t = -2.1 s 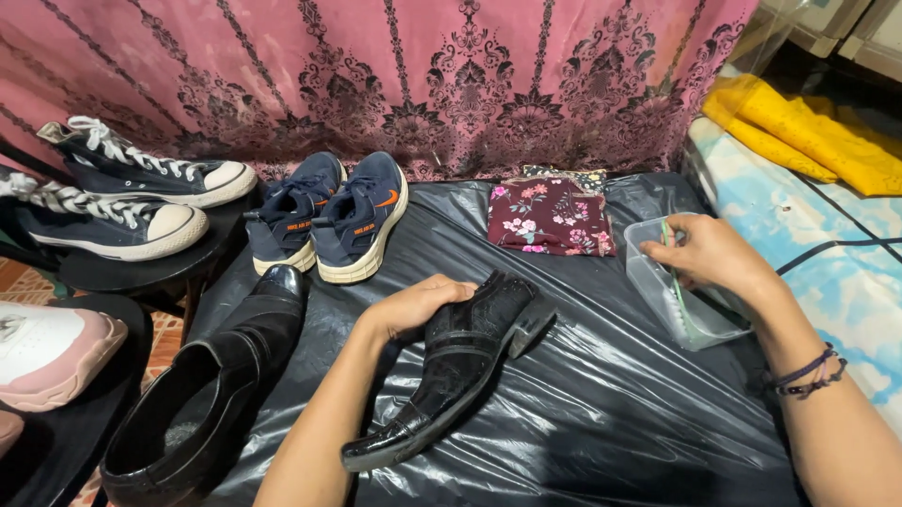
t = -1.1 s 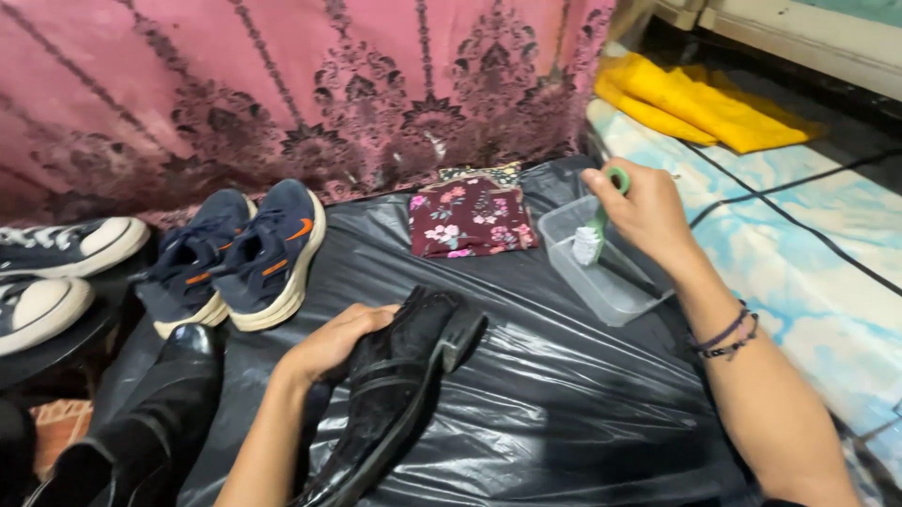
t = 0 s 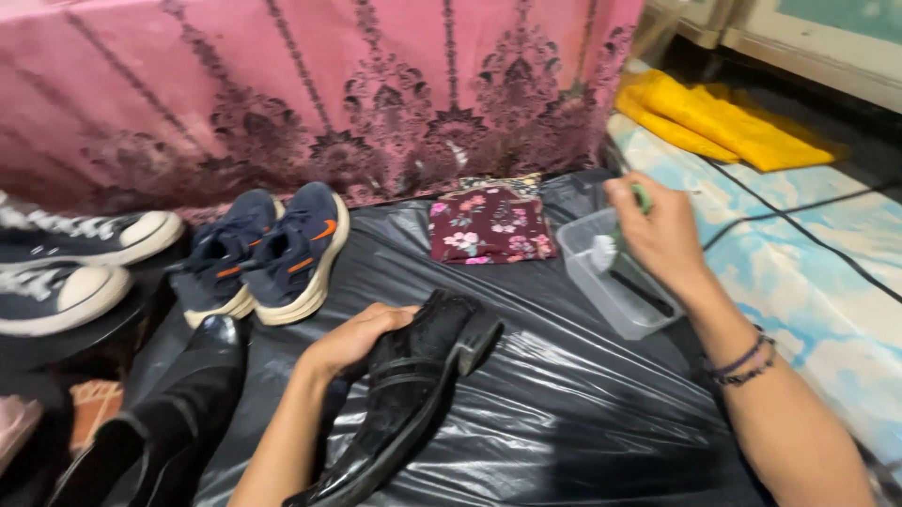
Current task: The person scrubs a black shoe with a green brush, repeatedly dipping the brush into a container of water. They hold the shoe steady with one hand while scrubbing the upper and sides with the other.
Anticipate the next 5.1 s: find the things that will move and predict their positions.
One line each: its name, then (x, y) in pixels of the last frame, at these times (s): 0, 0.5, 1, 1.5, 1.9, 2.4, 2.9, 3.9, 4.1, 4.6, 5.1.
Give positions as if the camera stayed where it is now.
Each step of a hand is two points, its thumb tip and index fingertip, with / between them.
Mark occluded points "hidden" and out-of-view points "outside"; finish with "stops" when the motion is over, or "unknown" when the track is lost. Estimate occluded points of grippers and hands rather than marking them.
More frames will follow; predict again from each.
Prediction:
green scrub brush: (620, 231) (620, 230) (632, 230) (632, 232) (646, 207) (472, 363) (480, 358) (497, 312) (476, 361) (491, 337) (505, 317)
left hand: (417, 317)/(435, 327) (410, 313)/(409, 339) (414, 319)/(407, 346) (415, 320)/(415, 344) (414, 323)/(434, 337) (409, 319)/(431, 321) (411, 319)/(431, 326) (407, 317)/(428, 328) (407, 320)/(430, 325) (406, 321)/(423, 336) (404, 320)/(424, 334)
right hand: (614, 182)/(610, 200) (624, 175)/(617, 203) (636, 176)/(628, 205) (635, 176)/(627, 210) (690, 156)/(678, 184) (491, 400)/(491, 377) (489, 380)/(471, 351) (511, 329)/(495, 305) (499, 370)/(471, 355) (512, 349)/(487, 333) (519, 331)/(498, 314)

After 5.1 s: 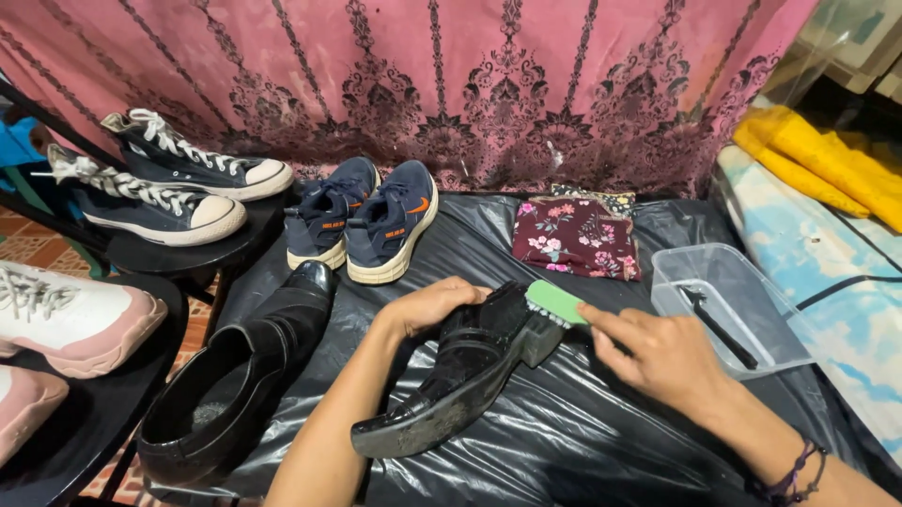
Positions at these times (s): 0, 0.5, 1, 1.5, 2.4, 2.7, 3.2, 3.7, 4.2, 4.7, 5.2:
green scrub brush: (588, 315) (559, 345) (577, 308) (575, 296) (543, 337) (556, 313) (549, 335) (558, 334) (566, 318) (571, 310) (563, 306)
left hand: (481, 299)/(496, 317) (495, 298)/(474, 315) (495, 297)/(480, 315) (500, 295)/(480, 315) (498, 296)/(480, 315) (496, 295)/(480, 314) (492, 297)/(495, 318) (495, 298)/(499, 316) (497, 299)/(478, 318) stops
right hand: (599, 332)/(581, 311) (576, 363)/(550, 348) (584, 327)/(568, 305) (564, 318)/(548, 285) (533, 348)/(515, 322) (549, 322)/(532, 301) (536, 350)/(518, 316) (544, 343)/(524, 316) (562, 329)/(541, 303) (567, 317)/(548, 292) (556, 315)/(541, 287)

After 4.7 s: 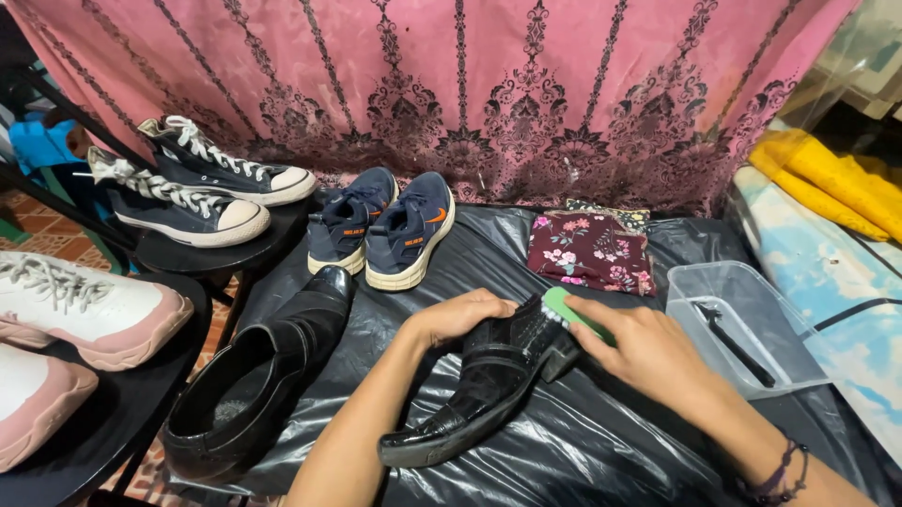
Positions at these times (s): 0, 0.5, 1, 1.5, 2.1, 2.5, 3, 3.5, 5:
green scrub brush: (589, 324) (581, 320) (576, 325) (567, 343) (575, 341) (574, 357) (585, 328) (593, 316) (581, 360)
right hand: (585, 331)/(566, 306) (574, 329)/(558, 301) (564, 337)/(552, 304) (562, 353)/(537, 325) (574, 353)/(551, 326) (563, 369)/(541, 339) (582, 337)/(563, 315) (590, 330)/(574, 304) (572, 374)/(553, 342)

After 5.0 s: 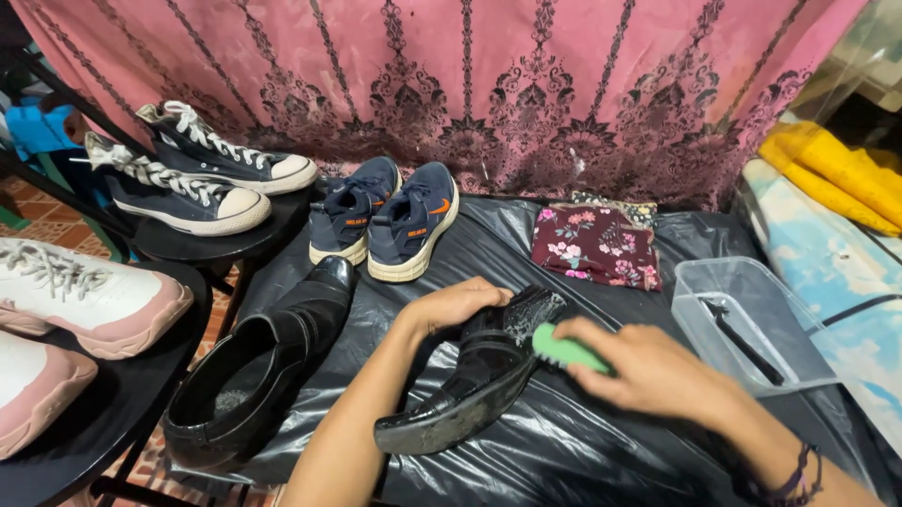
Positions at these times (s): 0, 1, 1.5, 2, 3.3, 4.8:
green scrub brush: (585, 356) (601, 309) (585, 321) (587, 324) (595, 326) (605, 318)
left hand: (507, 301)/(494, 317) (508, 303)/(496, 319) (517, 309)/(505, 330) (524, 305)/(514, 327) stops
right hand: (575, 370)/(557, 337) (594, 319)/(576, 297) (581, 329)/(563, 304) (587, 337)/(564, 304) (588, 338)/(575, 314) (602, 332)/(590, 310)

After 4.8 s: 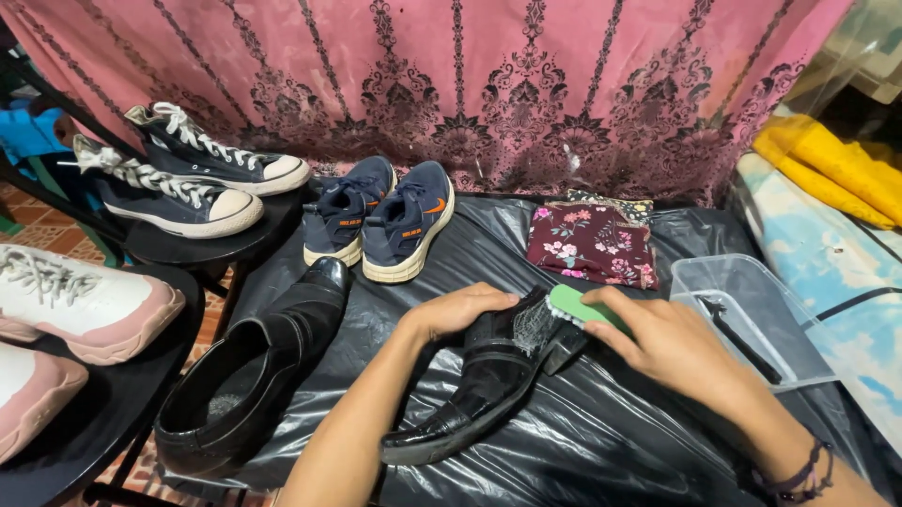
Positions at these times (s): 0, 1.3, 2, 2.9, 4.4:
green scrub brush: (600, 315) (590, 322) (578, 328) (588, 314) (606, 313)
left hand: (520, 304)/(516, 326) (513, 298)/(514, 324) (522, 296)/(510, 326) (514, 284)/(504, 316) (518, 282)/(518, 319)
right hand: (597, 329)/(585, 307) (581, 332)/(560, 301) (570, 338)/(547, 307) (579, 324)/(561, 298) (593, 328)/(572, 301)

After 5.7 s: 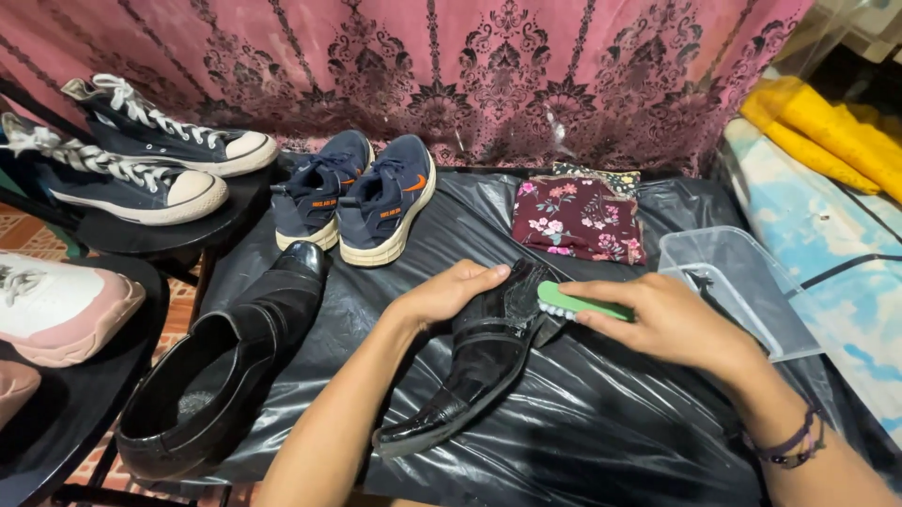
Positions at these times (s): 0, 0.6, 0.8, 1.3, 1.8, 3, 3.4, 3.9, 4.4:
green scrub brush: (596, 307) (563, 321) (597, 308) (667, 285) (757, 307) (790, 312) (800, 321) (809, 352) (820, 338)
black leather dress shoe: (482, 359) (483, 356) (481, 356) (481, 356) (494, 364) (479, 367) (497, 358) (475, 325) (484, 317)
left hand: (507, 272)/(506, 308) (512, 273)/(500, 305) (513, 272)/(502, 306) (502, 270)/(509, 300) (517, 288)/(504, 312) (516, 350)/(509, 325) (537, 368)/(501, 330) (528, 341)/(521, 313) (548, 309)/(519, 316)
right hand: (585, 318)/(559, 293) (554, 333)/(528, 302) (586, 320)/(561, 291) (659, 306)/(635, 267) (775, 322)/(784, 318) (786, 304)/(801, 270) (812, 311)/(803, 306) (801, 360)/(799, 344) (834, 331)/(835, 324)

